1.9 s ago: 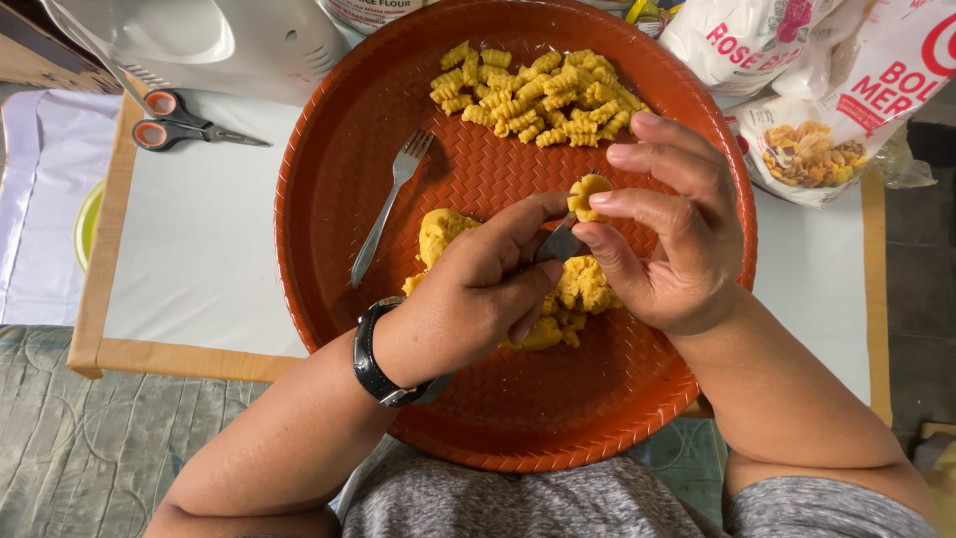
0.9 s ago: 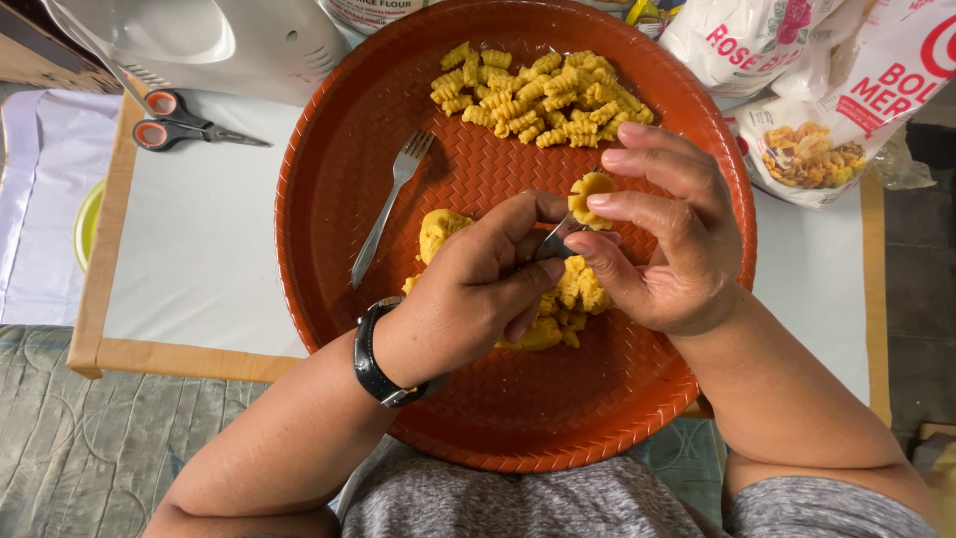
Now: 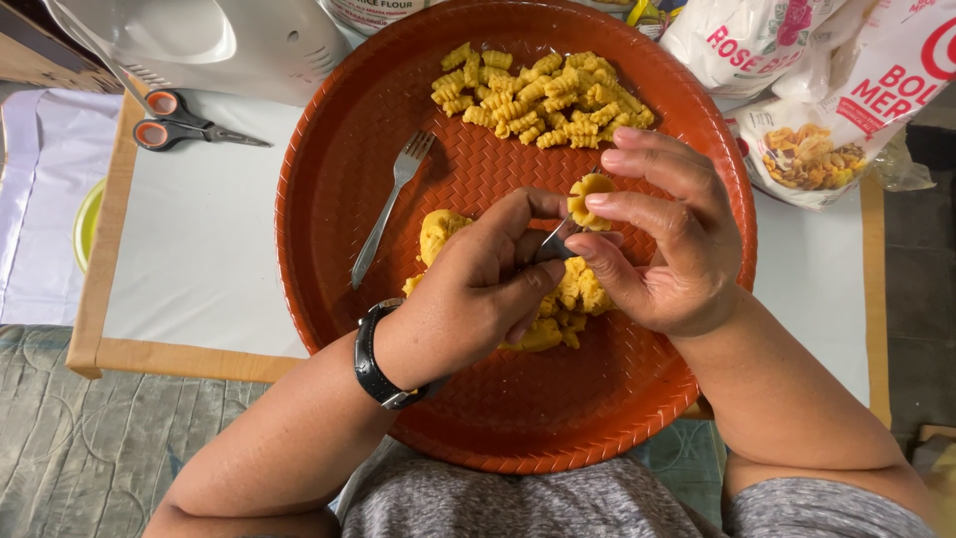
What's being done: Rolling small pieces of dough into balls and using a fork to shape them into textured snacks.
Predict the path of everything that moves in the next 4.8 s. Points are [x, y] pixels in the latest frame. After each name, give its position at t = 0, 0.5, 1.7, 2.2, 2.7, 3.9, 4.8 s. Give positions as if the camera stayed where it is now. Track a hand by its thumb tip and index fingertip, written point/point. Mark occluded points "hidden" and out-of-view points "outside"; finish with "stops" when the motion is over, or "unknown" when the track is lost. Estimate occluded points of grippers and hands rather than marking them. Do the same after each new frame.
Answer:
left hand: [556, 267]/[575, 230] [558, 269]/[575, 236] [558, 270]/[580, 239] [556, 273]/[579, 238] [560, 268]/[580, 233] [561, 268]/[585, 219] [567, 277]/[595, 201]
right hand: [581, 244]/[600, 202] [582, 246]/[598, 201] [585, 245]/[598, 200] [585, 243]/[598, 201] [585, 236]/[603, 209] [593, 224]/[606, 193] [610, 200]/[611, 174]

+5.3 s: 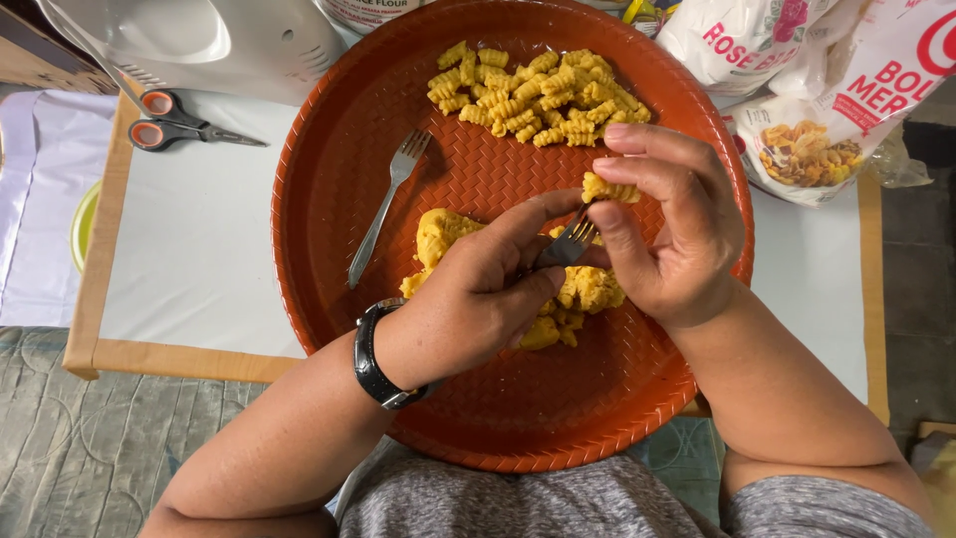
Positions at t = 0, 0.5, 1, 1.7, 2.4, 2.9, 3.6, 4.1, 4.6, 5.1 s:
metal fork: [560, 253] [559, 252] [557, 253] [481, 126] [421, 108] [434, 110] [445, 116] [466, 124] [545, 164] [527, 140]
ridged yellow dough piece: [608, 187] [602, 183] [593, 172] [642, 57] [535, 41] hidden hidden hidden hidden hidden
small yellow dough ball: [659, 152] [659, 152] [659, 152] [659, 152] [659, 152] [659, 152] [659, 152] [699, 47] [563, 103] [544, 100]
left hand: [564, 276]/[592, 200] [558, 276]/[588, 199] [557, 274]/[591, 196] [505, 97]/[514, 48] [429, 83]/[430, 17] [443, 89]/[437, 10] [455, 95]/[455, 14] [478, 88]/[490, 31] [554, 163]/[583, 109] [539, 143]/[568, 89]
right hand: [603, 206]/[606, 166] [594, 201]/[595, 156] [603, 191]/[589, 154] [676, 61]/[655, 35] [542, 33]/[530, 22] [523, 43]/[509, 40] [691, 142]/[667, 129] [700, 62]/[690, 38] [579, 118]/[573, 90] [566, 141]/[551, 98]

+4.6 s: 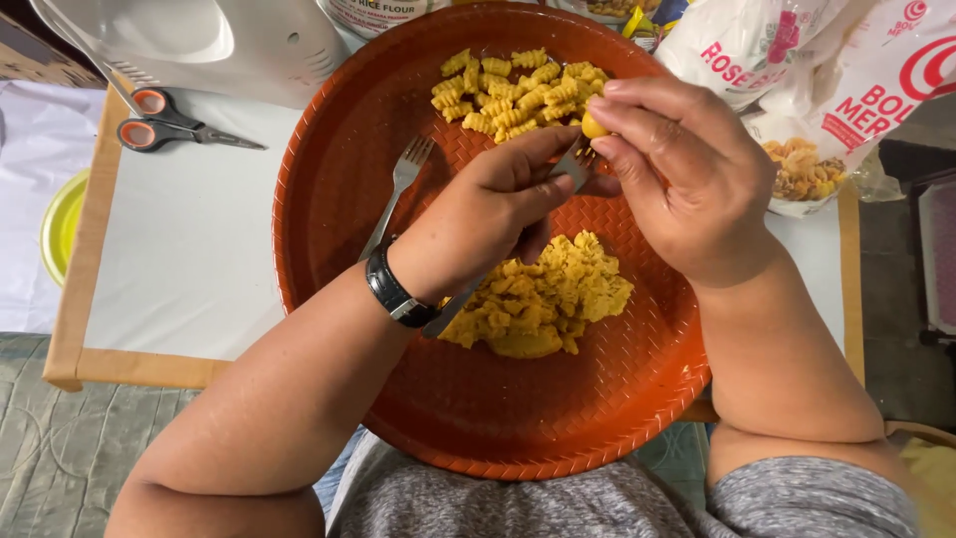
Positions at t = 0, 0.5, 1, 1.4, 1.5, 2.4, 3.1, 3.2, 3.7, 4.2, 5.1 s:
metal fork: [562, 176] [546, 153] [548, 152] [555, 156] [556, 158] [553, 159] [555, 156] [553, 157] [555, 159] [553, 159] [547, 153]
small yellow dough ball: [595, 121] [576, 117] [578, 121] [585, 127] [587, 131] [590, 116] [589, 116] [590, 114] [591, 116] [583, 125] [581, 114]
left hand: [573, 176]/[599, 124] [561, 157]/[588, 104] [565, 159]/[590, 119] [566, 172]/[596, 110] [569, 173]/[599, 118] [569, 172]/[599, 122] [572, 167]/[601, 114] [569, 169]/[599, 119] [571, 172]/[601, 120] [567, 172]/[597, 115] [556, 182]/[580, 142]
right hand: [602, 134]/[599, 107] [588, 157]/[577, 115] [586, 176]/[573, 115] [593, 172]/[581, 96] [597, 174]/[581, 94] [575, 172]/[569, 109] [589, 191]/[579, 107] [572, 182]/[566, 115] [585, 182]/[572, 106] [596, 170]/[584, 92] [572, 202]/[537, 149]

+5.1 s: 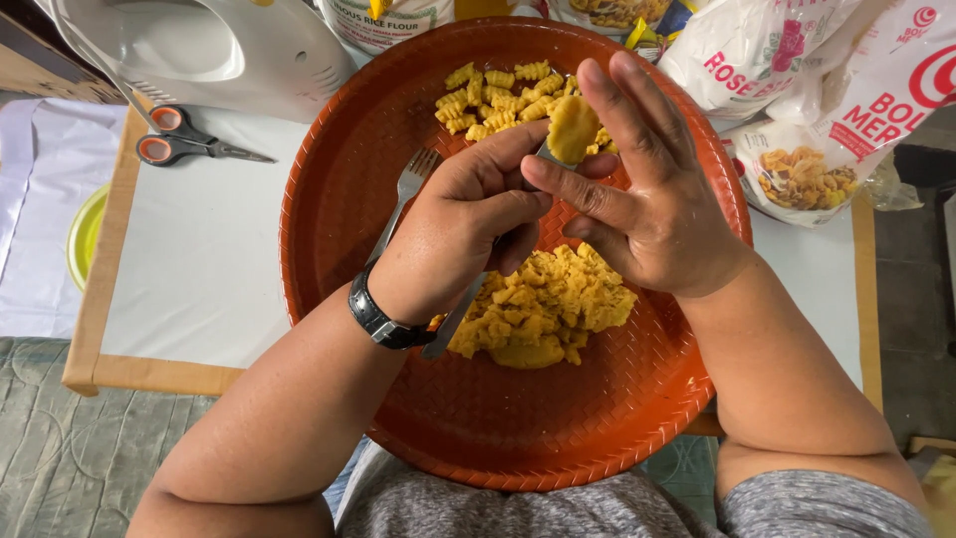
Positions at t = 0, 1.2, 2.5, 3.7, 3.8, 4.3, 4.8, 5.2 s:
metal fork: [539, 167] [548, 187] stops
small yellow dough ball: [571, 130] [583, 137] [576, 146] stops
left hand: [548, 196]/[572, 156] [558, 210]/[592, 139] [560, 210]/[594, 140] [562, 207]/[585, 142] [562, 207]/[592, 135] stops
right hand: [566, 216]/[530, 163] [586, 208]/[559, 127] [599, 194]/[574, 109] [602, 200]/[592, 108] [599, 199]/[583, 113] stops

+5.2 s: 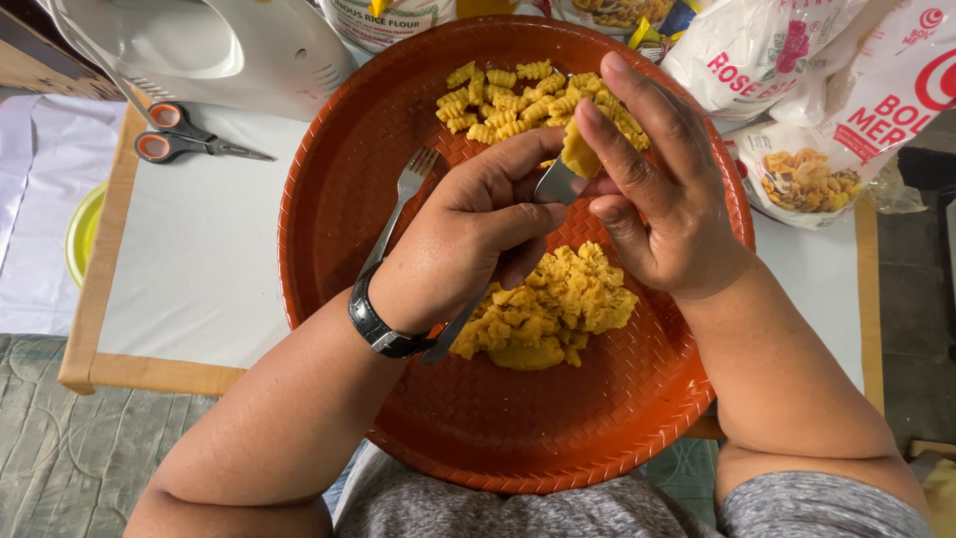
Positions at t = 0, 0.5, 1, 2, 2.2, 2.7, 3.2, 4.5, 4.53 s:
metal fork: [554, 185] [557, 186] [566, 198] [575, 216] stops
small yellow dough ball: [580, 148] [583, 147] [602, 156] [616, 173] [618, 172] [615, 172] [612, 161] stops
left hand: [563, 207]/[596, 139] [568, 207]/[595, 158] [577, 221]/[609, 159] [592, 233]/[626, 198] [589, 236]/[620, 183] [590, 231]/[617, 184] [586, 222]/[588, 191] stops
right hand: [605, 203]/[589, 113] [610, 206]/[591, 114] [599, 204]/[645, 86] [592, 199]/[655, 82] [600, 207]/[656, 85] [598, 205]/[647, 88] [597, 198]/[642, 88] [594, 201]/[623, 98] [594, 201]/[623, 98]

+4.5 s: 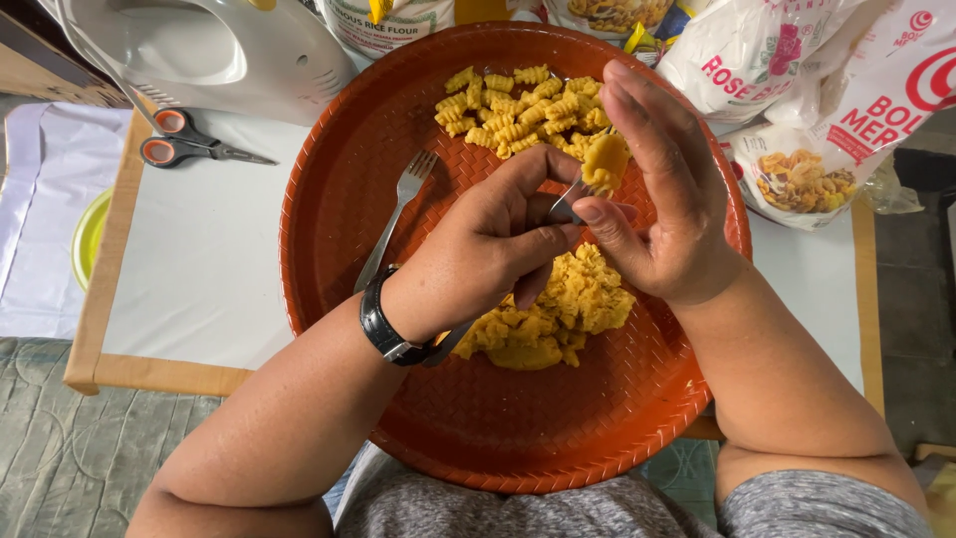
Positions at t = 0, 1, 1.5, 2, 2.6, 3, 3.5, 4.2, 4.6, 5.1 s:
left hand: [578, 226]/[580, 195] [578, 223]/[580, 191] [579, 223]/[583, 187] [577, 223]/[585, 179] [579, 220]/[587, 174] [580, 221]/[584, 177] [580, 221]/[588, 183] [580, 222]/[589, 184] [581, 224]/[589, 185] [571, 214]/[577, 172]
right hand: [586, 200]/[612, 99] [590, 194]/[611, 97] [591, 195]/[612, 97] [590, 194]/[608, 100] [589, 196]/[600, 103] [588, 197]/[596, 107] [587, 197]/[590, 109] [586, 202]/[587, 113] [587, 202]/[589, 112] [631, 194]/[628, 93]

